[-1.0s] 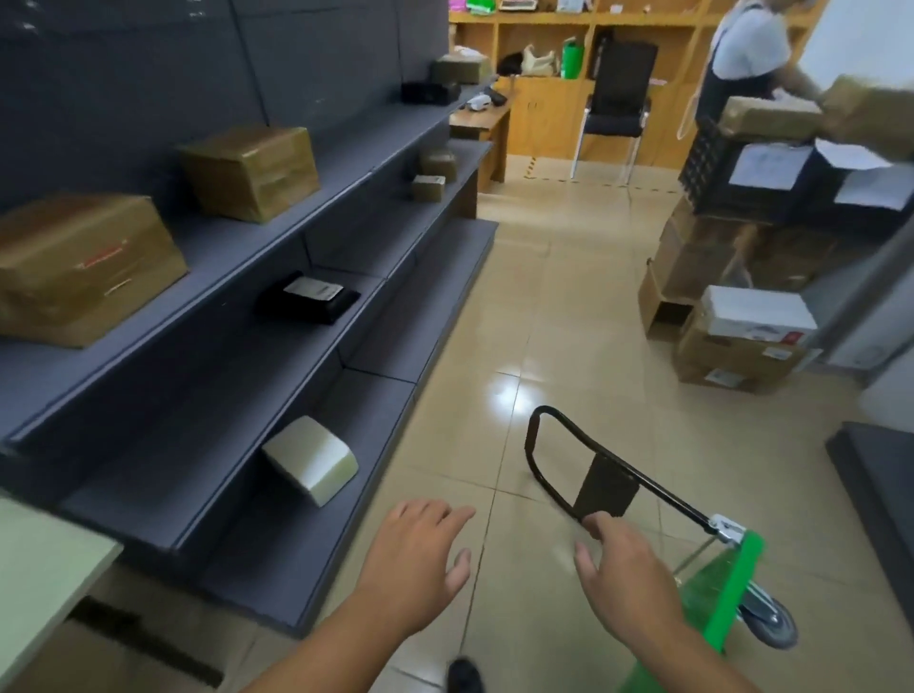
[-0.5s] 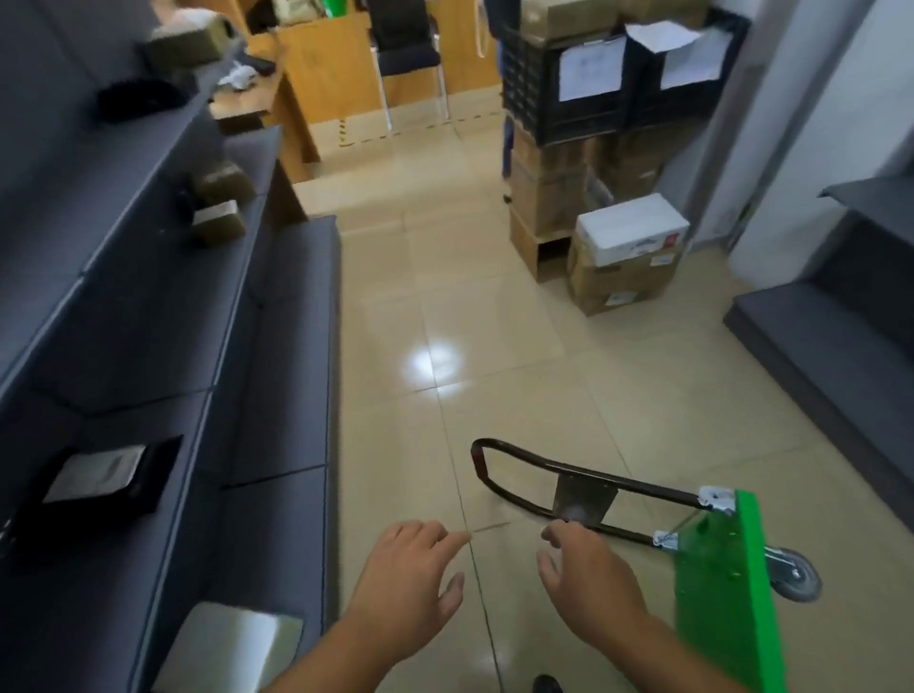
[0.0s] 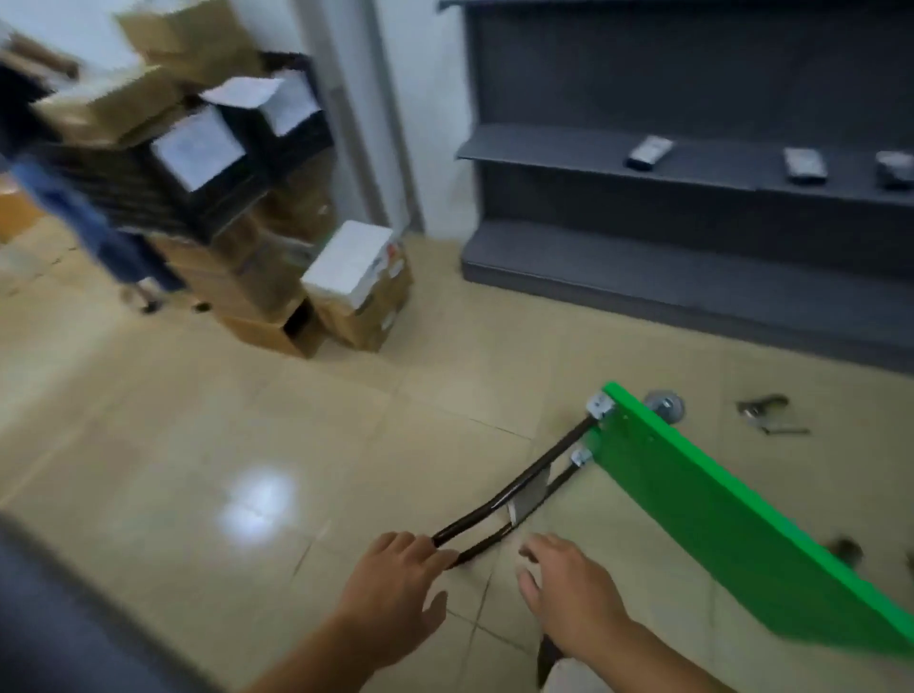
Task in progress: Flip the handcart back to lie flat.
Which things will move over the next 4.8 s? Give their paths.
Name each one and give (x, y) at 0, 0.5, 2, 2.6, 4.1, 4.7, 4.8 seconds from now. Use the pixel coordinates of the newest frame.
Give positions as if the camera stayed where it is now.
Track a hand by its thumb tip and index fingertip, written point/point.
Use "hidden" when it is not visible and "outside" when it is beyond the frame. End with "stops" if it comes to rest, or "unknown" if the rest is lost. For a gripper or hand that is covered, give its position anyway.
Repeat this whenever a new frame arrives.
green handcart with black handle: (735, 532) (735, 532) (683, 504) (643, 464) (521, 479) (522, 471) (526, 471)
left hand: (439, 639)/(449, 593) (472, 498)/(495, 481) (451, 524)/(458, 516) (500, 460)/(501, 443) (409, 376)/(424, 378) (397, 399)/(418, 407) (402, 400)/(422, 407)
right hand: (515, 564)/(516, 553) (496, 520)/(503, 514) (420, 550)/(441, 555) (462, 517)/(483, 520) (379, 401)/(408, 426) (388, 421)/(412, 452) (393, 419)/(417, 453)

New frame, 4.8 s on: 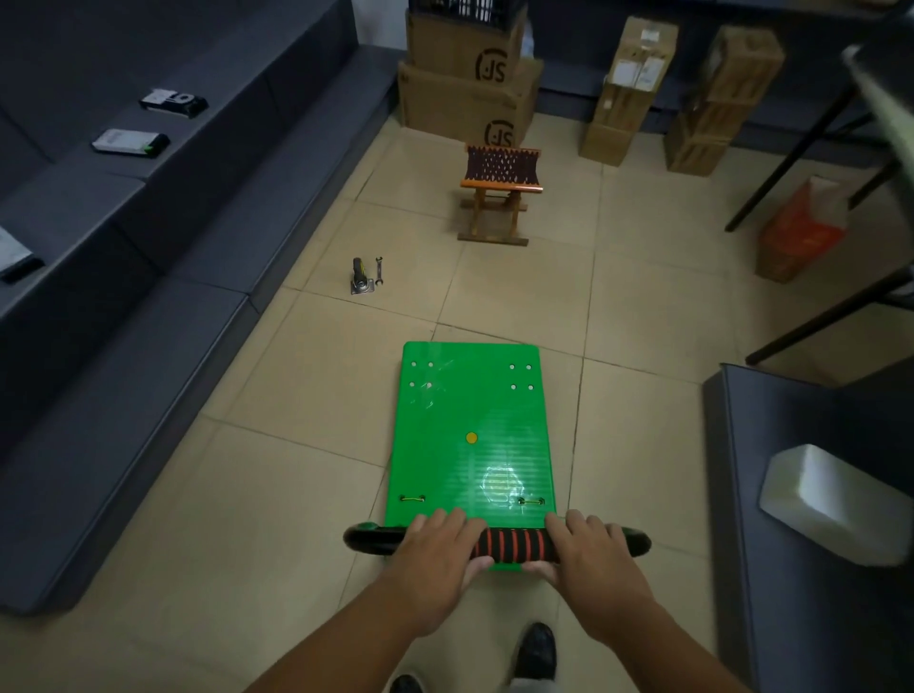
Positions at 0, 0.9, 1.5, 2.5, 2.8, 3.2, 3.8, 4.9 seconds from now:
green handcart with black handle: (471, 439) (499, 263) (486, 167) (484, 171) (488, 199) (501, 260) (476, 396) (483, 598)
left hand: (489, 552)/(483, 526) (490, 323)/(484, 317) (484, 213)/(479, 212) (481, 211)/(477, 210) (478, 241)/(472, 234) (476, 307)/(465, 295) (454, 477)/(443, 449) outside/(422, 674)
right hand: (522, 558)/(543, 522) (514, 330)/(529, 320) (507, 204)/(517, 217) (504, 208)/(516, 215) (503, 243)/(519, 245) (502, 313)/(522, 311) (493, 483)/(517, 462) outside/(528, 685)

